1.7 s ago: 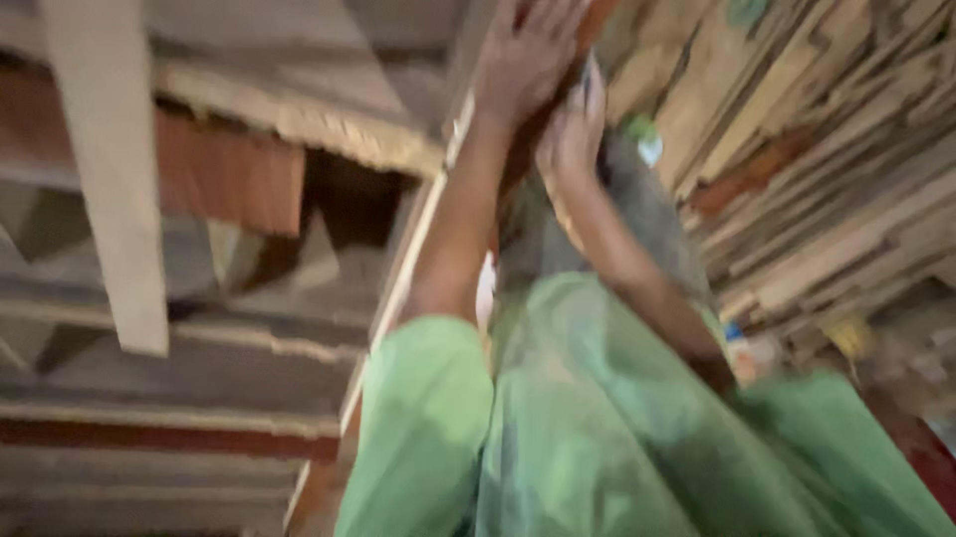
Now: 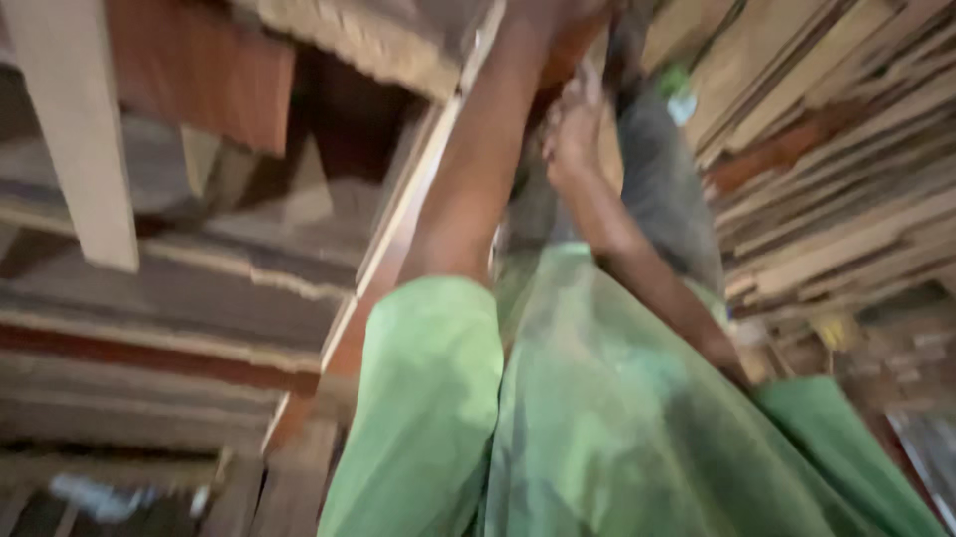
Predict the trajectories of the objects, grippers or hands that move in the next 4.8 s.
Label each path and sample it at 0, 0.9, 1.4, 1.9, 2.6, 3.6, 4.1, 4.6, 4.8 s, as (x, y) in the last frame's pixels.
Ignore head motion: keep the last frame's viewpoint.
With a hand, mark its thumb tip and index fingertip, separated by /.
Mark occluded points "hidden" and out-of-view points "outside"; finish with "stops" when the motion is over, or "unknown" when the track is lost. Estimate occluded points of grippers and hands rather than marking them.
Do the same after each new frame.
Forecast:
long flat metal file: (595, 57) (556, 110) (546, 125) (684, 46) outside outside outside outside outside
right hand: (565, 101)/(577, 66) (553, 130)/(562, 96) (546, 165)/(557, 130) (647, 110)/(667, 66) outside outside outside outside outside

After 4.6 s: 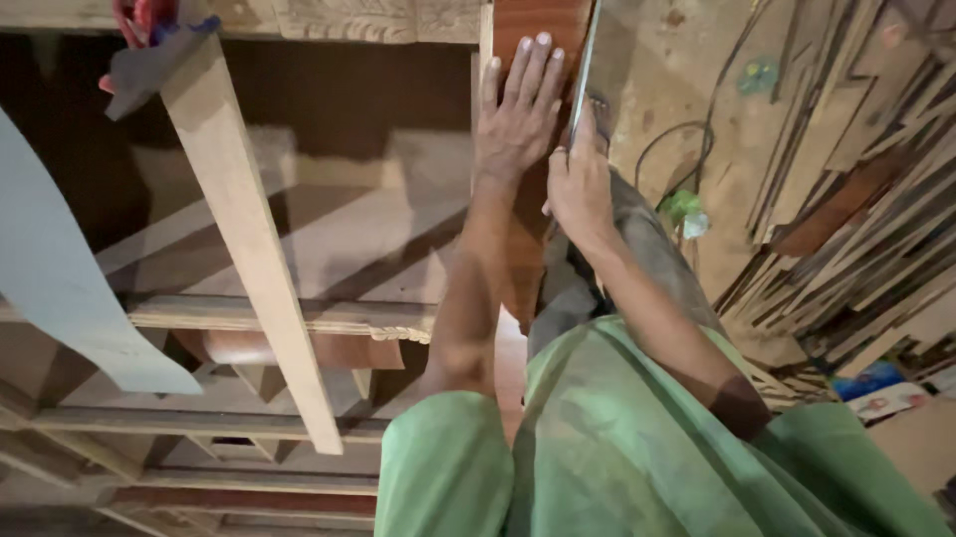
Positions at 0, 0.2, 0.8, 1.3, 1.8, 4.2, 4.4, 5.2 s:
long flat metal file: (583, 82) (587, 83) (597, 66) (601, 52) (587, 56) (546, 202) (563, 195) (556, 250)
right hand: (567, 143)/(594, 88) (575, 153)/(595, 94) (578, 134)/(599, 81) (578, 116)/(600, 62) (574, 122)/(603, 58) (555, 215)/(564, 174) (555, 233)/(570, 190) (551, 270)/(561, 237)

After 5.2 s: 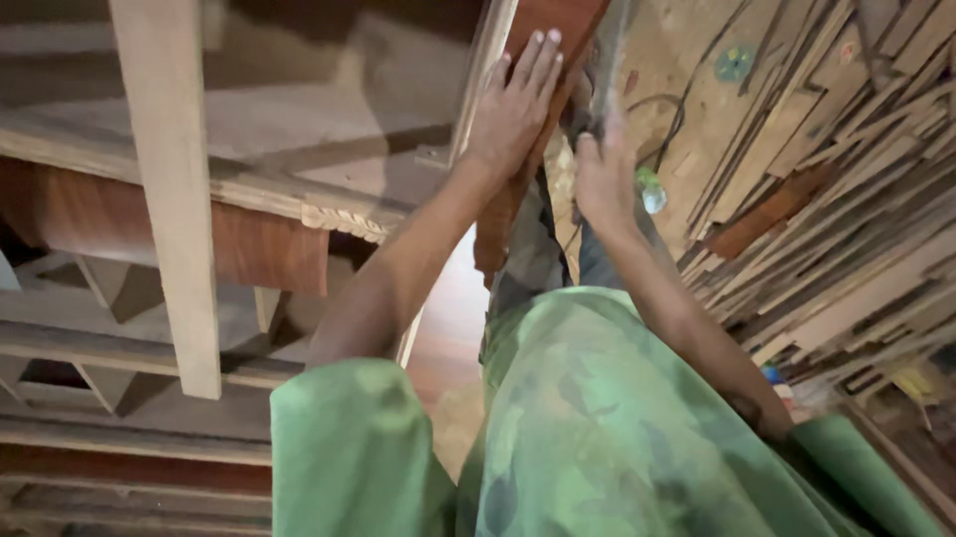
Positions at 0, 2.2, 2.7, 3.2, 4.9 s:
long flat metal file: (603, 75) (560, 224) (549, 249) (508, 236) (488, 274)
left hand: (539, 99)/(556, 50) (502, 237)/(503, 205) unknown
right hand: (589, 106)/(617, 54) (556, 269)/(567, 224) (541, 277)/(552, 232) (500, 253)/(510, 221) (478, 302)/(485, 265)

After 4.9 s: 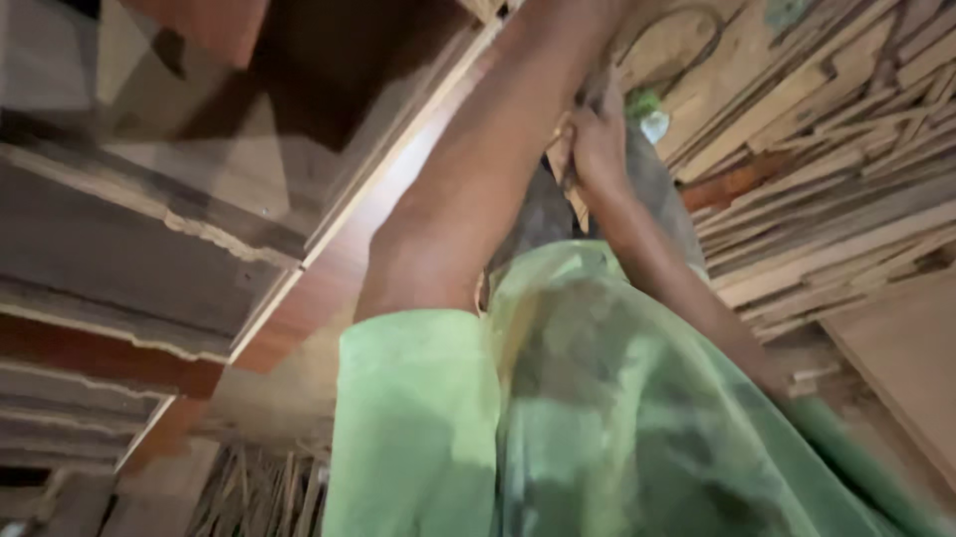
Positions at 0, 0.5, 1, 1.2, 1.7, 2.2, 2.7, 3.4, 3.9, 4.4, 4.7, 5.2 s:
long flat metal file: (600, 78) (603, 120) (618, 133) (606, 159) (566, 165) (577, 126) (609, 92) (581, 115) (567, 140) (548, 145) (534, 156) (531, 179)
right hand: (569, 117)/(592, 68) (552, 137)/(590, 81) (576, 189)/(612, 135) (582, 208)/(616, 158) (545, 205)/(593, 157) (549, 159)/(600, 108) (556, 132)/(613, 88) (536, 156)/(587, 111) (531, 178)/(573, 129) (517, 189)/(562, 145) (513, 184)/(543, 142) (504, 214)/(534, 167)

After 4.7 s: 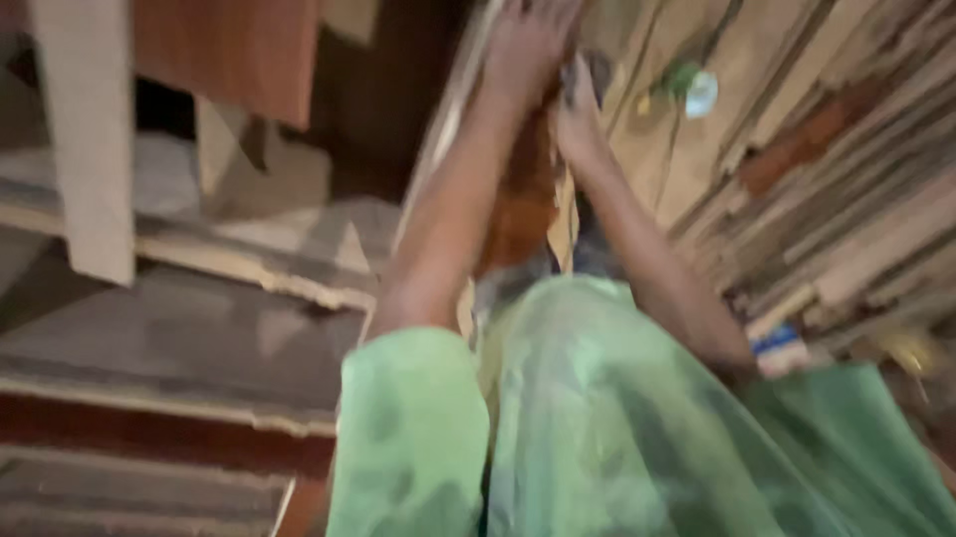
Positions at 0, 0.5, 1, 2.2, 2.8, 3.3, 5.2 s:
long flat metal file: (574, 63) (576, 86) (604, 70) outside outside (619, 3) (548, 96)
left hand: (559, 46)/outside (548, 24)/outside unknown
right hand: (559, 102)/(580, 44) (557, 133)/(576, 74) (577, 130)/(595, 72) (602, 7)/outside (611, 3)/outside (576, 57)/outside (541, 138)/(560, 87)

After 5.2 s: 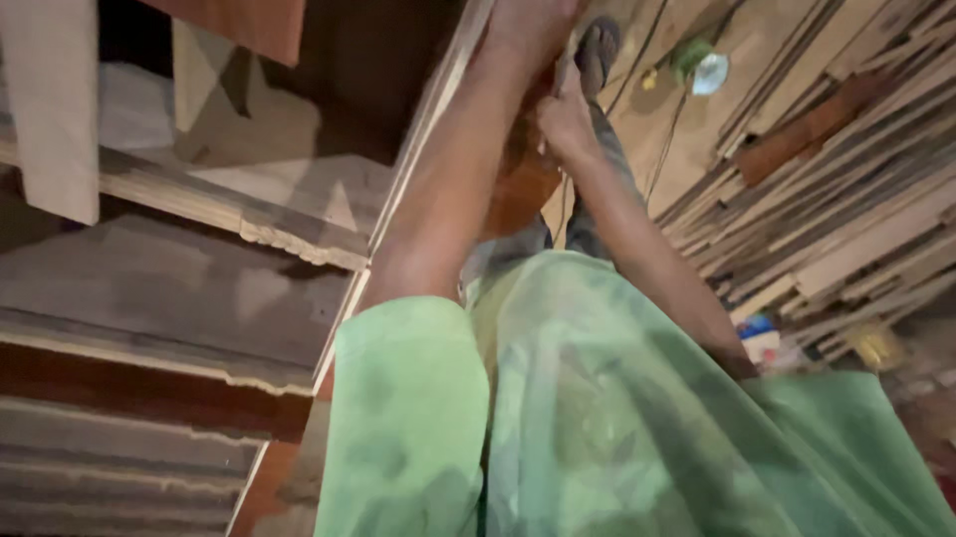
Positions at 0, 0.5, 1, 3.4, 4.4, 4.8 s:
long flat metal file: (565, 67) (564, 89) (556, 141) (576, 100) (628, 140) (636, 123)
right hand: (554, 111)/(577, 59) (550, 123)/(574, 56) (539, 189)/(569, 129) (574, 169)/(578, 114) (614, 203)/(631, 164) (622, 180)/(635, 144)

